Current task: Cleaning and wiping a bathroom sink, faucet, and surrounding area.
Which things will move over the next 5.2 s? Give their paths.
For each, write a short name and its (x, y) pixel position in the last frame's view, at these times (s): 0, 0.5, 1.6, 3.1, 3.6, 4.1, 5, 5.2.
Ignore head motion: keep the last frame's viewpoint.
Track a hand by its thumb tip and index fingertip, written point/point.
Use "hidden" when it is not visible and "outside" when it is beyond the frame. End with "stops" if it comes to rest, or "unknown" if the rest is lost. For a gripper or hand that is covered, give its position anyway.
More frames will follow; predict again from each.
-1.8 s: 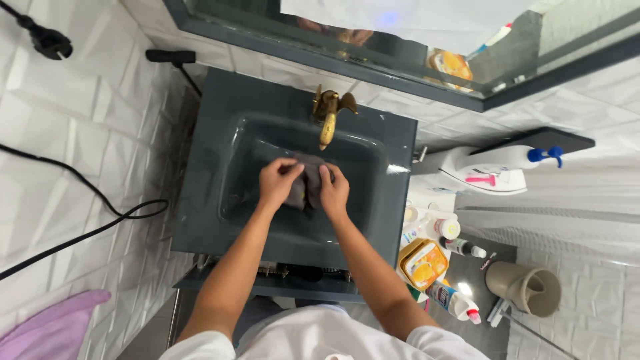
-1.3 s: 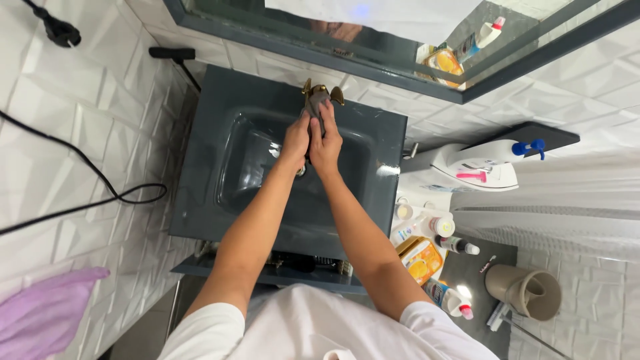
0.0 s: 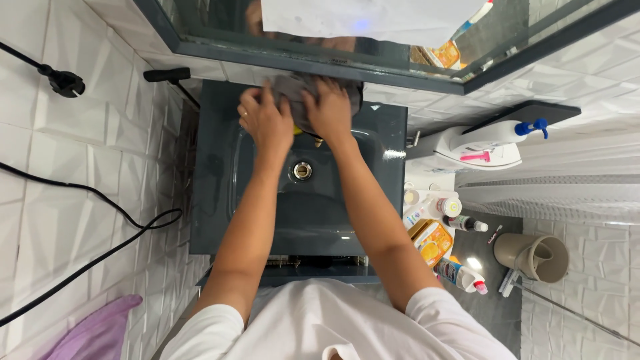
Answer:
grey and yellow cleaning cloth: (305, 97) (314, 100) (362, 131) (392, 116) (326, 132) (265, 82) (251, 77) (229, 63)
left hand: (288, 101)/(276, 87) (297, 100)/(313, 95) (344, 148)/(347, 127) (295, 146)/(294, 136) (288, 161)/(283, 152) (235, 102)/(237, 92) (219, 135)/(218, 126) (219, 130)/(217, 122)
right hand: (321, 91)/(322, 72) (308, 95)/(313, 86) (383, 138)/(379, 129) (381, 100)/(424, 90) (325, 141)/(332, 123) (259, 83)/(298, 68) (230, 104)/(234, 82) (217, 79)/(223, 68)

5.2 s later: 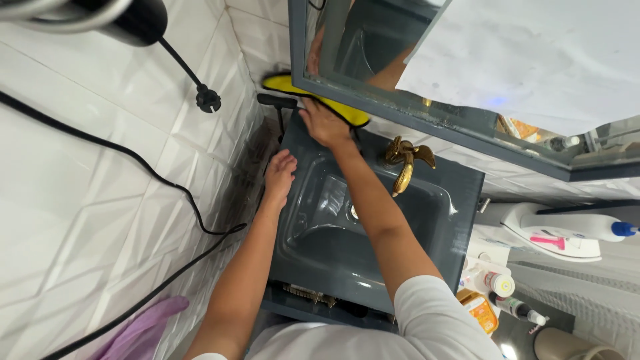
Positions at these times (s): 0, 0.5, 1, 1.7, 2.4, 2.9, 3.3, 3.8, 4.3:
grey and yellow cleaning cloth: (322, 102) (334, 124) (358, 141) (286, 258) (457, 271) (437, 250) (457, 253) (461, 307) (408, 308)
dark grey vanity drawer with hairbrushes: (322, 305) (322, 305) (322, 305) (322, 305) (322, 305) (345, 324) (339, 295) (334, 283) (321, 271)
left hand: (294, 160)/(291, 150) (281, 105)/(266, 100) (277, 120)/(266, 111) (290, 217)/(284, 200) (281, 303)/(267, 300) (315, 298)/(304, 293) (315, 281)/(307, 277) (313, 282)/(306, 267) (265, 302)/(257, 289)
right hand: (308, 115)/(314, 105) (329, 127)/(335, 115) (338, 138)/(341, 135) (282, 279)/(272, 262) (473, 264)/(469, 263) (429, 263)/(433, 247) (464, 247)/(466, 240) (475, 298)/(472, 293) (422, 306)/(414, 294)

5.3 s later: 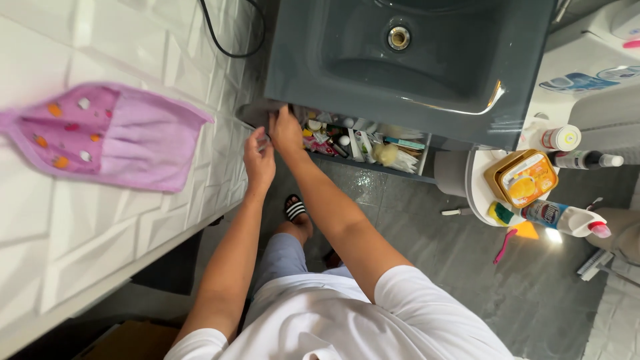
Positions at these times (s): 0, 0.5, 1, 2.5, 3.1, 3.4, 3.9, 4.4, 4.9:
grey and yellow cleaning cloth: (263, 112) (450, 146) (407, 139) (326, 116) (469, 165) (498, 202) (423, 178) (361, 165) (349, 180)
dark grey vanity drawer with toiletries: (355, 147) (355, 147) (353, 157) (342, 175) (351, 175) (352, 175) (347, 173) (350, 179) (334, 195)
left hand: (274, 144)/(263, 128) (313, 159)/(303, 145) (346, 170)/(347, 165) (340, 177)/(337, 176) (345, 173)/(341, 170) (345, 167)/(337, 162) (336, 159)/(330, 155) (331, 173)/(335, 165) (332, 195)/(327, 194)
right hand: (276, 112)/(284, 110) (450, 151)/(462, 142) (404, 149)/(402, 141) (315, 124)/(325, 110) (454, 164)/(463, 156) (480, 202)/(488, 194) (416, 182)/(421, 174) (356, 169)/(361, 162) (346, 182)/(343, 174)

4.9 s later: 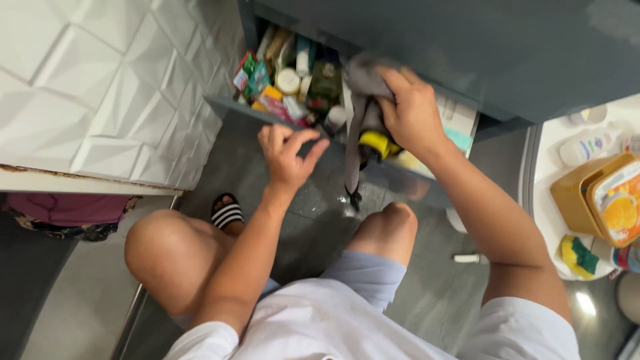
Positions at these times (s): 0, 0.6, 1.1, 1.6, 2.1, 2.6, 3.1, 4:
grey and yellow cleaning cloth: (368, 108) (376, 56) (544, 180) (473, 189) (270, 104) (201, 78) (157, 140) (446, 120)
dark grey vanity drawer with toiletries: (335, 125) (339, 133) (351, 132) (357, 116) (356, 126) (348, 118) (365, 88) (365, 88)
left hand: (328, 138)/(317, 134) (318, 150)/(307, 147) (331, 146)/(318, 142) (341, 129)/(326, 112) (225, 111)/(209, 102) (183, 104)/(161, 95) (156, 80)/(134, 71) (261, 85)/(245, 55)
right hand: (362, 111)/(358, 93) (393, 70)/(382, 42) (543, 190)/(544, 181) (449, 200)/(476, 180) (246, 113)/(242, 85) (224, 109)/(203, 82) (189, 127)/(178, 108) (410, 126)/(429, 118)

